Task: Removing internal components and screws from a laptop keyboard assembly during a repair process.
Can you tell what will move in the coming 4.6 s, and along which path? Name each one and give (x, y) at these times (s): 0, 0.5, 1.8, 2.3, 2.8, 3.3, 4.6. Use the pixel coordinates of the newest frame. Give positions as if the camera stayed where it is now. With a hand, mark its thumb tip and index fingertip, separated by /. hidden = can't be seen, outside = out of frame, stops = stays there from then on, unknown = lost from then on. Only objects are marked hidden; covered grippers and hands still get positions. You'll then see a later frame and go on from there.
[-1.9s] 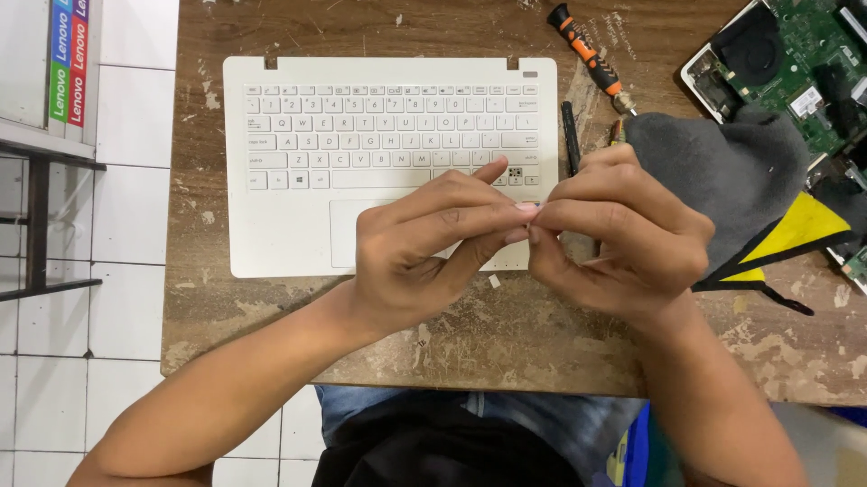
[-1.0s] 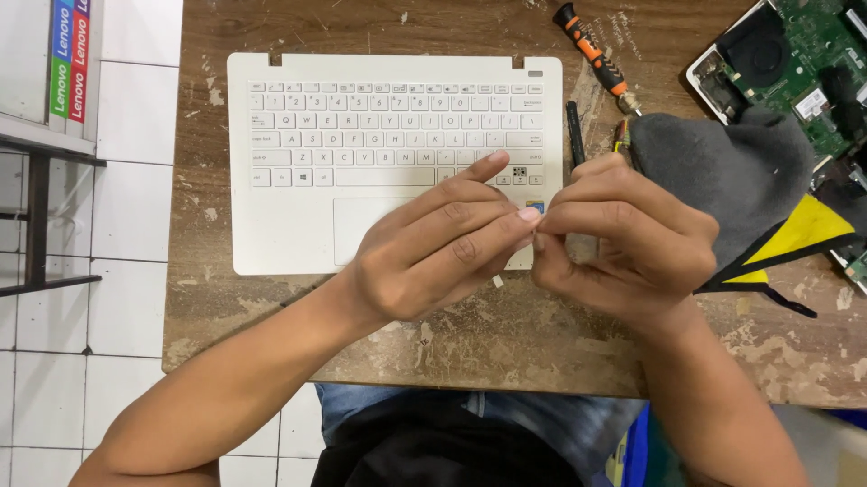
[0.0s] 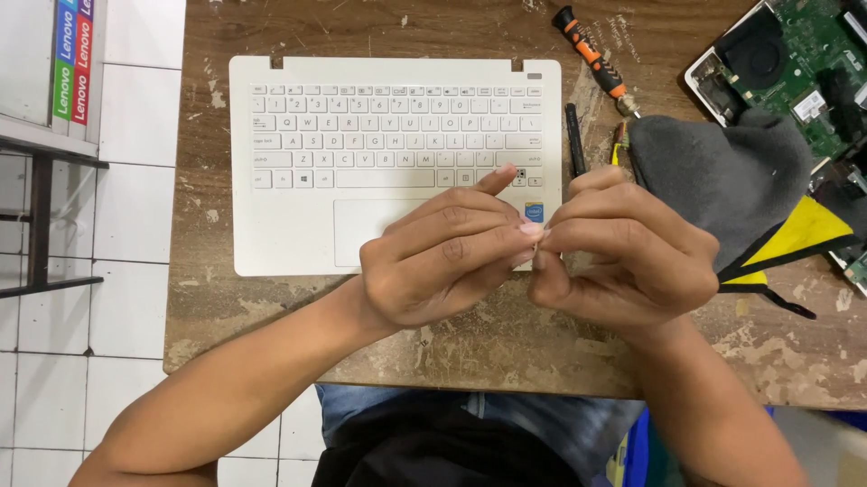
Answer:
tiny white key hinge clip: (538, 243) (537, 228) (536, 239) (535, 231) (527, 219) (528, 216) (518, 204)
left hand: (524, 260)/(529, 232) (530, 239)/(531, 210) (517, 236)/(537, 225) (524, 234)/(538, 213) (522, 221)/(526, 210) (526, 224)/(531, 190) (509, 211)/(501, 208)
right hand: (535, 240)/(551, 235) (534, 219)/(547, 217) (535, 237)/(538, 233) (535, 229)/(536, 230) (529, 215)/(532, 219) (534, 212)/(539, 223) (527, 201)/(523, 201)

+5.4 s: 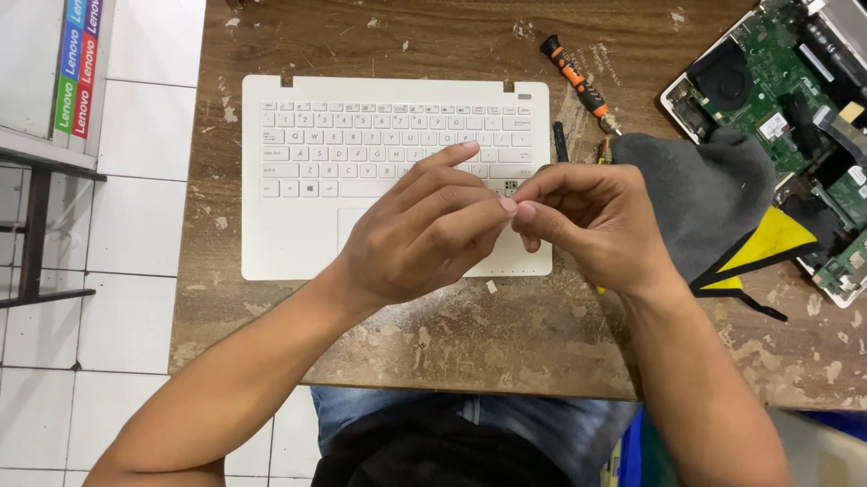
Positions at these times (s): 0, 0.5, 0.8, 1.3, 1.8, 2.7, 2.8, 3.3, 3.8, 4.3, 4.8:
tiny white key hinge clip: (513, 212) (513, 208) (511, 212) (512, 215) (514, 210) hidden hidden hidden hidden (491, 185) (498, 191)
left hand: (508, 215)/(505, 207) (506, 213)/(502, 210) (506, 215)/(500, 210) (507, 218)/(498, 209) (507, 217)/(493, 204) (472, 157)/(454, 116) (467, 152)/(451, 116) (467, 162)/(477, 153) (475, 175)/(485, 172) (485, 185)/(491, 172) (496, 196)/(508, 185)
right hand: (517, 214)/(513, 207) (516, 209)/(514, 209) (512, 218)/(509, 208) (513, 216)/(514, 206) (515, 216)/(516, 206) (503, 192)/(501, 182) (484, 207)/(469, 181) (470, 214)/(468, 213) (460, 212)/(463, 209) (495, 187)/(499, 184) (514, 179)/(503, 191)

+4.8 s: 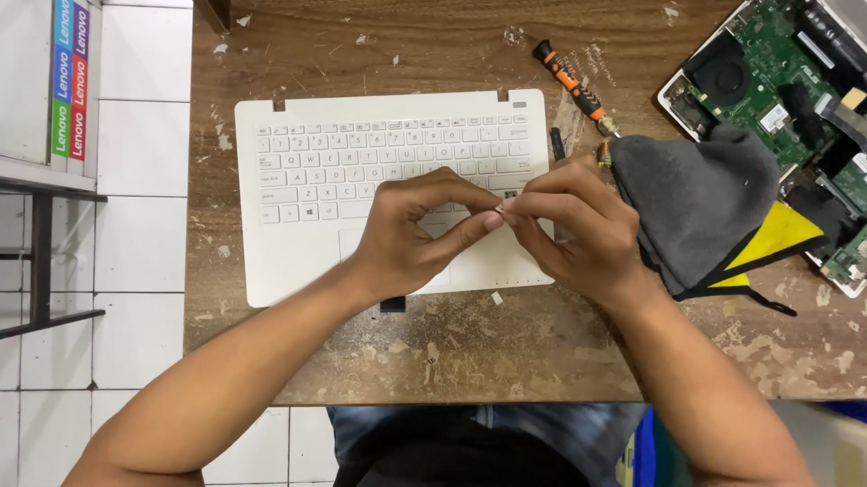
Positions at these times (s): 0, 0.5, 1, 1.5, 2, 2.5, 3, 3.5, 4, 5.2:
tiny white key hinge clip: (500, 211) (500, 220) (502, 229) (501, 222) (498, 209) (499, 217) stops
left hand: (498, 216)/(510, 206) (498, 224)/(506, 213) (496, 229)/(504, 226) (494, 222)/(496, 217) (494, 214)/(498, 207) (494, 211)/(504, 202) (473, 185)/(478, 172) (478, 196)/(487, 191) (488, 219)/(494, 209) (490, 224)/(494, 220)
right hand: (515, 197)/(505, 210) (512, 200)/(508, 227) (507, 215)/(509, 226) (506, 213)/(505, 219) (504, 203)/(504, 201) (503, 195)/(503, 196) (485, 238)/(486, 238) (469, 277)/(469, 272) (490, 218)/(491, 212) (496, 215)/(501, 212)

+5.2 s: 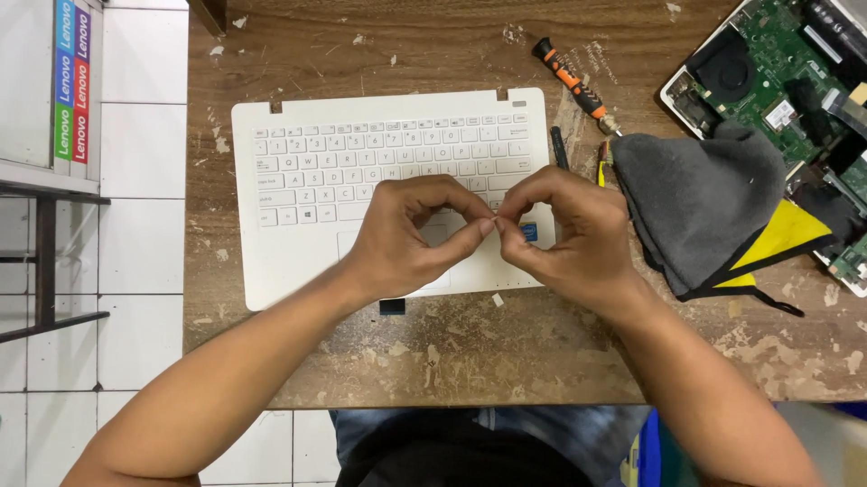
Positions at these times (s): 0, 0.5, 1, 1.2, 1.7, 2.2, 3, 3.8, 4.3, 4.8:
tiny white key hinge clip: (494, 218) (491, 214) (491, 214) (491, 212) (497, 212) (499, 213) (497, 234) (497, 238) (500, 228) (503, 229)
left hand: (490, 225)/(494, 221) (485, 217)/(489, 216) (486, 219)/(484, 195) (488, 218)/(483, 198) (487, 219)/(472, 195) (494, 223)/(470, 193) (496, 234)/(503, 229) (490, 237)/(499, 238) (492, 230)/(497, 224) (501, 236)/(502, 228)
right hand: (496, 216)/(501, 213) (497, 209)/(493, 209) (492, 207)/(497, 219) (493, 207)/(498, 219) (496, 212)/(494, 213) (505, 211)/(504, 212) (502, 226)/(503, 231) (504, 232)/(504, 236) (508, 221)/(508, 227) (504, 218)/(504, 221)

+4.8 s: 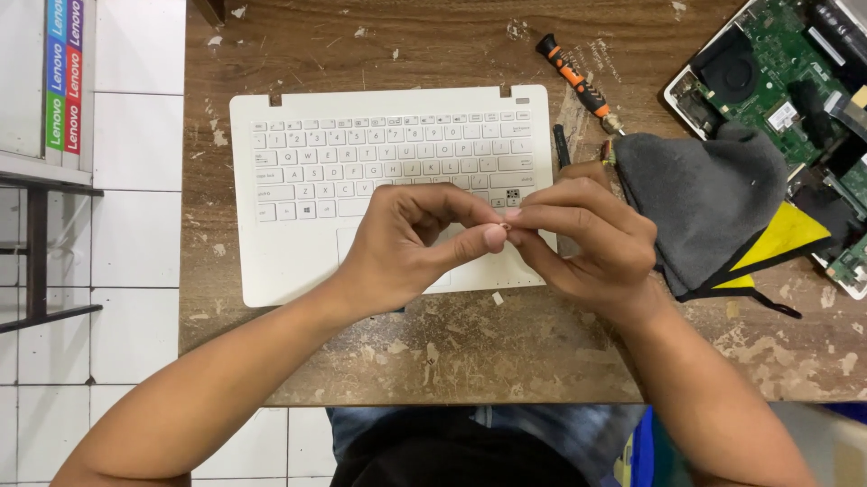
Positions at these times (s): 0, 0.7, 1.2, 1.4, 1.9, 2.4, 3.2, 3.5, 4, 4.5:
tiny white key hinge clip: (505, 227) (503, 234) (499, 231) (499, 228) (499, 225) (500, 222) (503, 208) (499, 219) (498, 219) (514, 194)
left hand: (504, 234)/(504, 226) (499, 233)/(509, 232) (491, 220)/(505, 223) (496, 226)/(507, 224) (496, 229)/(509, 222) (496, 230)/(497, 224) (490, 213)/(494, 205) (500, 224)/(496, 218) (494, 222)/(493, 216) (493, 217)/(492, 205)
right hand: (507, 216)/(507, 220) (502, 228)/(505, 226) (500, 219)/(502, 227) (503, 218)/(502, 228) (500, 216)/(506, 216) (498, 219)/(509, 214) (511, 208)/(514, 208) (501, 215)/(509, 214) (502, 219)/(498, 214) (516, 197)/(523, 196)

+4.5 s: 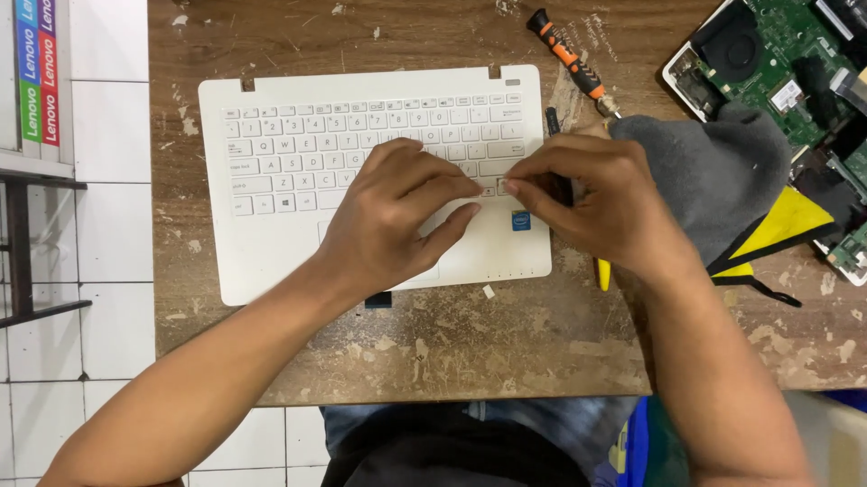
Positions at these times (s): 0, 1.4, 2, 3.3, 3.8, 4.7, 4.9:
left hand: (480, 208)/(479, 195) (467, 202)/(495, 175) (458, 209)/(495, 173) (467, 205)/(488, 168) (462, 216)/(496, 180) stops
right hand: (505, 186)/(512, 185) (515, 181)/(515, 178) (512, 171)/(516, 167) (508, 172)/(518, 170) (519, 166)/(526, 164) stops

